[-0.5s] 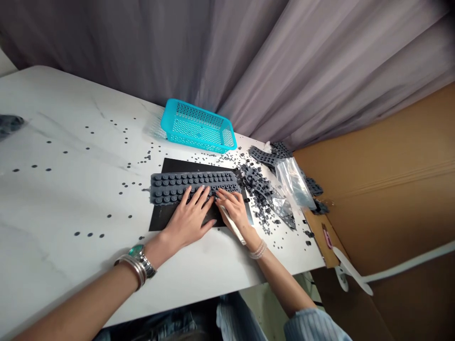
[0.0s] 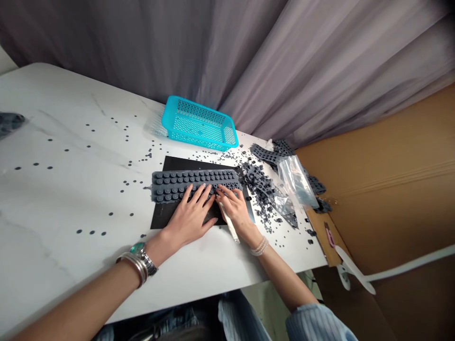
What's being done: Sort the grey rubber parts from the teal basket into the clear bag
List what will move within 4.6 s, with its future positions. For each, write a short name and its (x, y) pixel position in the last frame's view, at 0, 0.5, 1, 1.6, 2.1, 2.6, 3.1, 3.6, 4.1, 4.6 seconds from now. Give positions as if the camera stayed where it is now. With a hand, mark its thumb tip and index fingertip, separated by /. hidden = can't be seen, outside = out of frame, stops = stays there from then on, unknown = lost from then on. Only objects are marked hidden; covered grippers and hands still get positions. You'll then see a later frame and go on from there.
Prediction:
white pen-shaped craft knife: (230, 224) (240, 212) (231, 213) (241, 200) (225, 214) (237, 197) (238, 224) (233, 225) (247, 209) (236, 225)
right hand: (220, 202)/(215, 201) (229, 194)/(224, 192) (216, 195)/(211, 195) (232, 185)/(226, 183) (211, 196)/(206, 198) (231, 183)/(224, 181) (221, 204)/(217, 206) (217, 203)/(212, 204) (234, 192)/(230, 193) (217, 204)/(214, 205)

